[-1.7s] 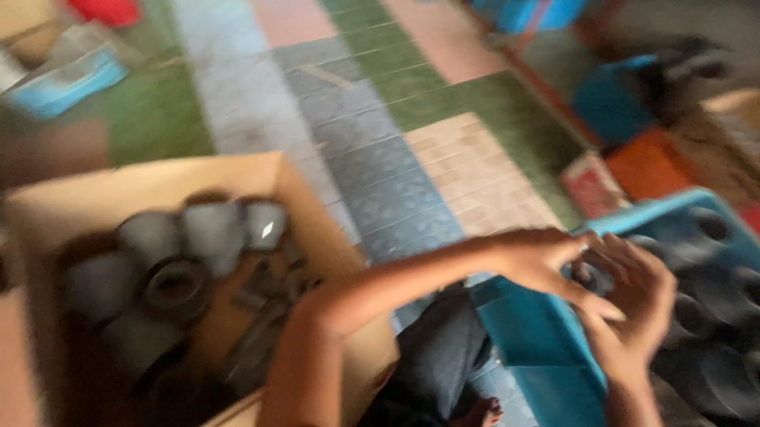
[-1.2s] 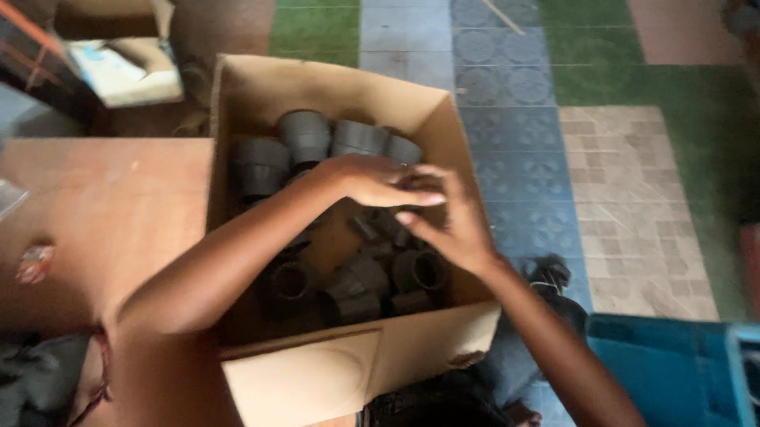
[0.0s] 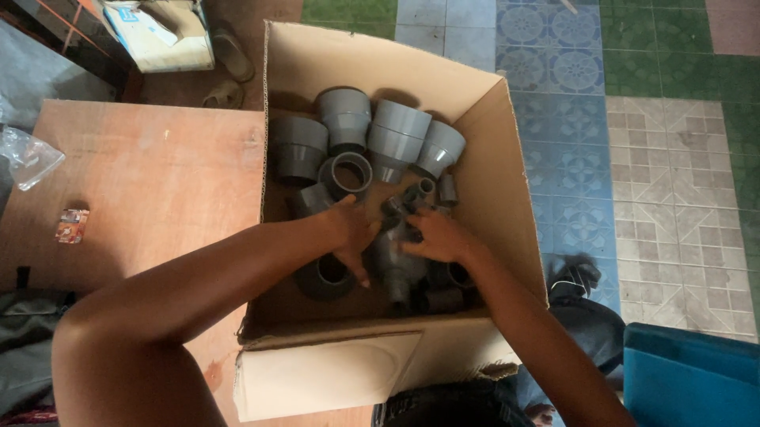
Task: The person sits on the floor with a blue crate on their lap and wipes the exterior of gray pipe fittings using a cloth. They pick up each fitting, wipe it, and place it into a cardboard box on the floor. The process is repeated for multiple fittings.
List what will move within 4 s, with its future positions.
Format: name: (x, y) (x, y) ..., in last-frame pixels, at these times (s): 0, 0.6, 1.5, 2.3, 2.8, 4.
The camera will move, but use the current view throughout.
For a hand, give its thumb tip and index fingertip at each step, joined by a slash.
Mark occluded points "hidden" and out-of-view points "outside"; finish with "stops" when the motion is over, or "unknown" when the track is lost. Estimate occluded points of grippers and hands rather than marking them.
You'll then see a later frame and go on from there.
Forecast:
large gray pipe reducer fitting: (395, 255) (409, 197) outside outside outside outside
left hand: (369, 289)/(373, 225) (420, 236)/(384, 171) outside outside outside outside
right hand: (394, 248)/(402, 220) (402, 206)/(418, 181) outside outside outside outside

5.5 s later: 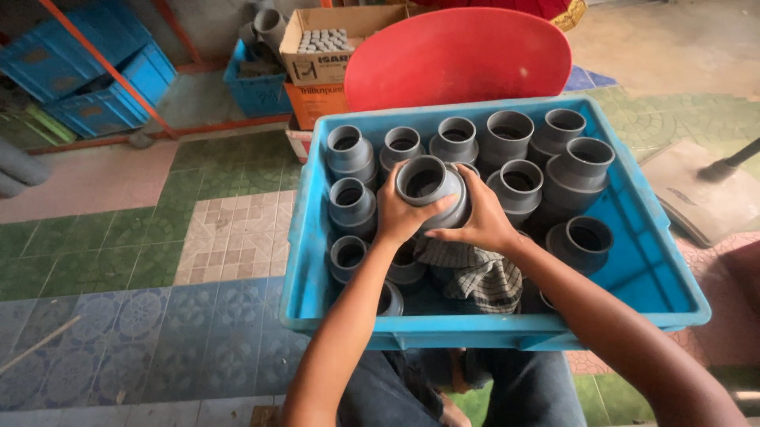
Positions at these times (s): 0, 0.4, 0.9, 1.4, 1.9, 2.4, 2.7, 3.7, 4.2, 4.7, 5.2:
large gray pipe reducer fitting: (431, 192) (415, 194) (441, 211) (421, 201) (408, 196) (426, 200) (416, 196) (456, 225) (440, 229) (433, 201) (425, 203)
checkered cloth: (477, 268) (473, 270) (486, 275) (483, 277) (479, 268) (485, 274) (482, 271) (487, 267) (475, 247) (482, 268) (486, 271)
left hand: (450, 201)/(420, 163) (438, 186)/(405, 166) (450, 205)/(441, 166) (438, 191)/(409, 166) (428, 188)/(400, 161) (450, 201)/(421, 165) (439, 189)/(405, 163) (480, 238)/(460, 192) (455, 229)/(435, 199) (460, 204)/(421, 169) (452, 204)/(416, 167)
right hand: (430, 237)/(452, 164) (447, 224)/(439, 175) (448, 254)/(450, 178) (439, 230)/(440, 176) (437, 252)/(436, 188) (433, 240)/(447, 183) (438, 228)/(439, 184) (457, 201)/(460, 194) (441, 238)/(444, 235) (469, 207)/(459, 184) (461, 221)/(450, 184)

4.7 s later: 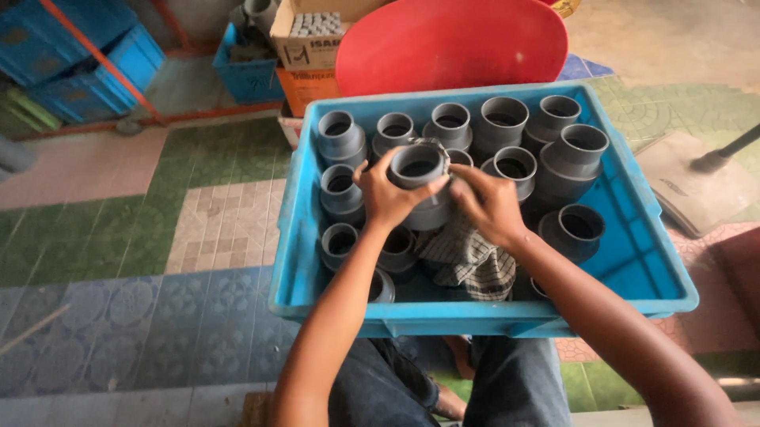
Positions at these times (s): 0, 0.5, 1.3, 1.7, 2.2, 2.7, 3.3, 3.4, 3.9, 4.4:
large gray pipe reducer fitting: (422, 184) (413, 186) (431, 190) (417, 184) (429, 195) (416, 182) (417, 183) (416, 183) (429, 211) (403, 171)
checkered cloth: (468, 251) (472, 254) (475, 254) (474, 255) (477, 258) (473, 250) (471, 248) (470, 245) (481, 262) (470, 247)
left hand: (448, 187)/(410, 152) (440, 187)/(405, 149) (456, 190)/(421, 159) (440, 173)/(401, 152) (447, 189)/(419, 163) (439, 175)/(405, 151) (440, 182)/(405, 151) (440, 182)/(406, 148) (437, 217)/(440, 170) (414, 160)/(382, 137)
right hand: (457, 190)/(447, 168) (449, 204)/(438, 167) (447, 198)/(448, 152) (435, 230)/(438, 165) (435, 239)/(440, 166) (449, 205)/(440, 164) (443, 210)/(442, 163) (451, 202)/(443, 163) (443, 260)/(426, 183) (435, 226)/(446, 163)

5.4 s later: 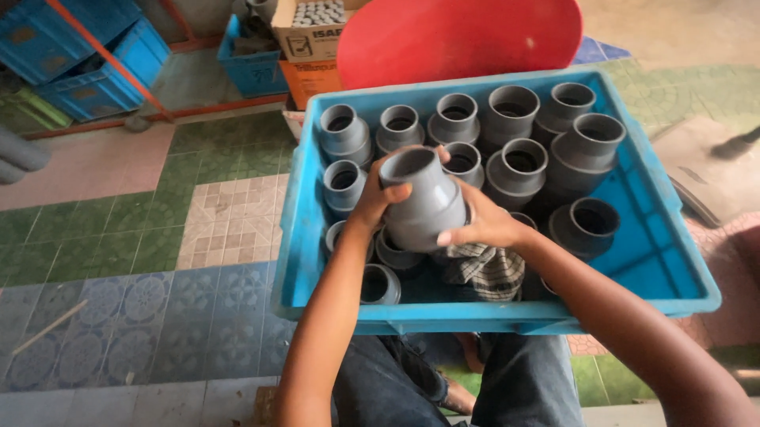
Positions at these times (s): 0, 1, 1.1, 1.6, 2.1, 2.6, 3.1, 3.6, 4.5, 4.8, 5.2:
large gray pipe reducer fitting: (422, 199) (420, 203) (423, 213) (410, 181) (401, 175) (425, 183) (415, 181) (423, 193) (399, 178) (423, 187) (408, 176)
left hand: (425, 189)/(426, 151) (425, 201)/(437, 156) (435, 218)/(448, 171) (429, 173)/(402, 145) (421, 164)/(392, 135) (440, 192)/(420, 143) (437, 170)/(407, 145) (439, 185)/(426, 151) (410, 159)/(389, 138) (417, 178)/(417, 136) (426, 165)/(393, 145)
right hand: (438, 246)/(430, 183) (430, 254)/(424, 191) (435, 265)/(420, 198) (431, 210)/(431, 158) (427, 216)/(430, 159) (430, 231)/(444, 159) (430, 219)/(436, 156) (435, 204)/(439, 146) (430, 223)/(425, 170) (430, 233)/(436, 160) (424, 214)/(432, 164)

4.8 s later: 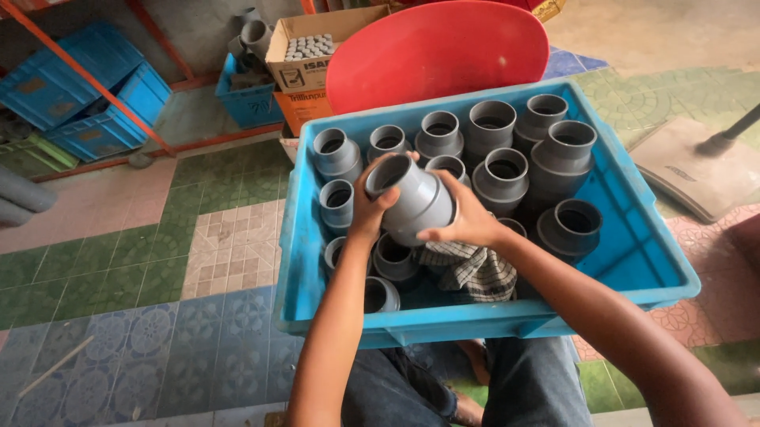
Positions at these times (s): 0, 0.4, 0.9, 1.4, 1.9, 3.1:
large gray pipe reducer fitting: (410, 198) (397, 190) (398, 196) (423, 209) (410, 188) (396, 188)
checkered cloth: (473, 264) (469, 258) (471, 252) (482, 265) (471, 259) (462, 251)
left hand: (402, 189)/(401, 152) (413, 178)/(381, 162) (417, 189)/(390, 161) (434, 212)/(419, 171) (434, 200)/(400, 156) (415, 176)/(390, 154)
right hand: (421, 241)/(422, 173) (414, 224)/(417, 176) (427, 228)/(423, 181) (437, 248)/(419, 175) (427, 210)/(419, 170) (425, 212)/(419, 174)

